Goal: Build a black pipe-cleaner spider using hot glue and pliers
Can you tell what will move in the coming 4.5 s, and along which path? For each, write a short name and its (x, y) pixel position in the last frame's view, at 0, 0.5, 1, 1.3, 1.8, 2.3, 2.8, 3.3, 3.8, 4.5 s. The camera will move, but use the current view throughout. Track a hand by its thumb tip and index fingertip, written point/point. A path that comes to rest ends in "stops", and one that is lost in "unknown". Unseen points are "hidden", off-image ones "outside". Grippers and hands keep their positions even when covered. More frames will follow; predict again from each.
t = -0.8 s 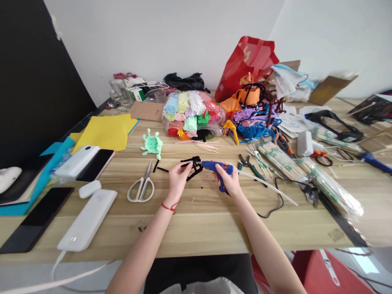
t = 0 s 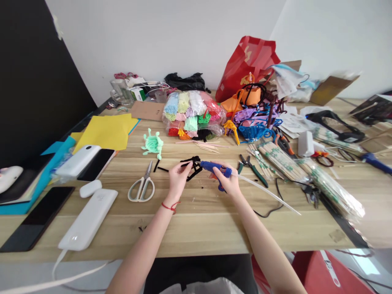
left hand: (193, 164)/(192, 161) (193, 163)/(192, 162) (191, 163)/(190, 162) (192, 164)/(191, 163) (195, 166)/(194, 164) (198, 167)/(197, 166) (196, 166)/(197, 167) (197, 167)/(196, 171) (198, 167)/(198, 168) (199, 167)/(200, 165)
right hand: (214, 169)/(211, 164) (210, 175)/(211, 165) (219, 170)/(216, 164) (223, 176)/(217, 165) (198, 176)/(199, 173) (201, 174)/(200, 173) (206, 173)/(202, 171) stops

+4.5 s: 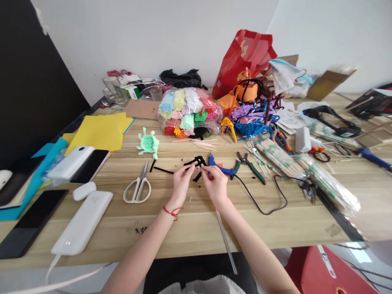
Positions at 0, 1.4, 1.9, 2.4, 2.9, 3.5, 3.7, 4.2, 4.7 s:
left hand: (195, 166)/(196, 164) (196, 168)/(197, 165) (196, 167)/(197, 165) (191, 164)/(192, 163) (193, 166)/(193, 165) (176, 159)/(186, 162) (195, 170)/(196, 165) (198, 171)/(200, 168) (202, 175)/(199, 169)
right hand: (205, 171)/(200, 169) (205, 170)/(202, 168) (206, 170)/(203, 168) (209, 165)/(209, 162) (205, 167)/(205, 163) (211, 165)/(211, 159) (212, 165)/(210, 159) (209, 167)/(208, 159) (205, 171)/(206, 158)

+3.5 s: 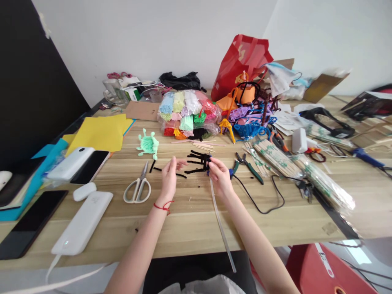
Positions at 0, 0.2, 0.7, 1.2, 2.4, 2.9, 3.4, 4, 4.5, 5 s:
black pipe-cleaner spider: (202, 162) (202, 163) (201, 165) (198, 164) (202, 160) (214, 155) (206, 158) (199, 164) stops
left hand: (176, 159)/(185, 163) (194, 170)/(195, 165) (197, 171)/(199, 168) (201, 175)/(199, 170) (190, 167)/(188, 166) (158, 154)/(164, 162) (188, 165)/(187, 159) (198, 172)/(198, 169) (198, 171)/(197, 168) (199, 171)/(195, 162)
right hand: (210, 165)/(210, 160) (211, 165)/(209, 160) (208, 167)/(207, 159) (205, 171)/(205, 158) (209, 167)/(212, 157) (222, 164)/(220, 161) (216, 165)/(213, 161) (205, 169)/(206, 158) stops

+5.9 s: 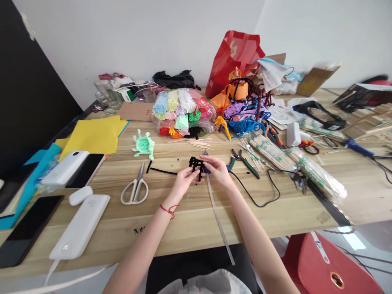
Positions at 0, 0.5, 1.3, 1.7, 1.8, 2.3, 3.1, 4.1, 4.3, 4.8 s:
black pipe-cleaner spider: (196, 166) (191, 165) (191, 164) (191, 163) (190, 163) (185, 161) (184, 160) stops
left hand: (200, 171)/(201, 169) (198, 170)/(198, 166) (197, 169)/(197, 166) (197, 168)/(196, 166) (196, 168)/(196, 167) (192, 166)/(193, 165) stops
right hand: (204, 163)/(200, 157) (202, 166)/(200, 164) (199, 167)/(199, 167) (199, 167)/(198, 168) (202, 167)/(199, 166) (216, 171)/(208, 156) (217, 157)/(214, 165) stops

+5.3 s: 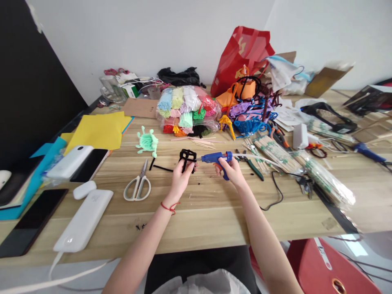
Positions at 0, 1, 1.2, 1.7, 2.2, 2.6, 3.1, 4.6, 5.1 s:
black pipe-cleaner spider: (188, 157) (183, 158) (183, 158) (187, 158) (192, 159) (192, 159) (193, 160) (197, 162) (197, 162)
right hand: (220, 158)/(219, 165) (218, 162)/(219, 156) (215, 168)/(213, 156) (208, 165)/(208, 163) (201, 166)/(203, 165) (202, 165)/(203, 166) (207, 162)/(207, 163) (204, 168)/(203, 166) (204, 169)/(203, 166)

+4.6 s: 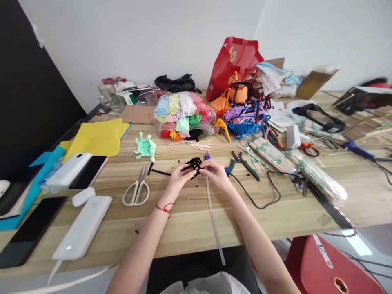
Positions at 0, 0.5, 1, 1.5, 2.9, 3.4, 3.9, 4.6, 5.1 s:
left hand: (196, 172)/(193, 166) (195, 173)/(193, 166) (195, 173)/(192, 166) (195, 173)/(193, 166) (182, 165)/(181, 164) (195, 170)/(194, 170) stops

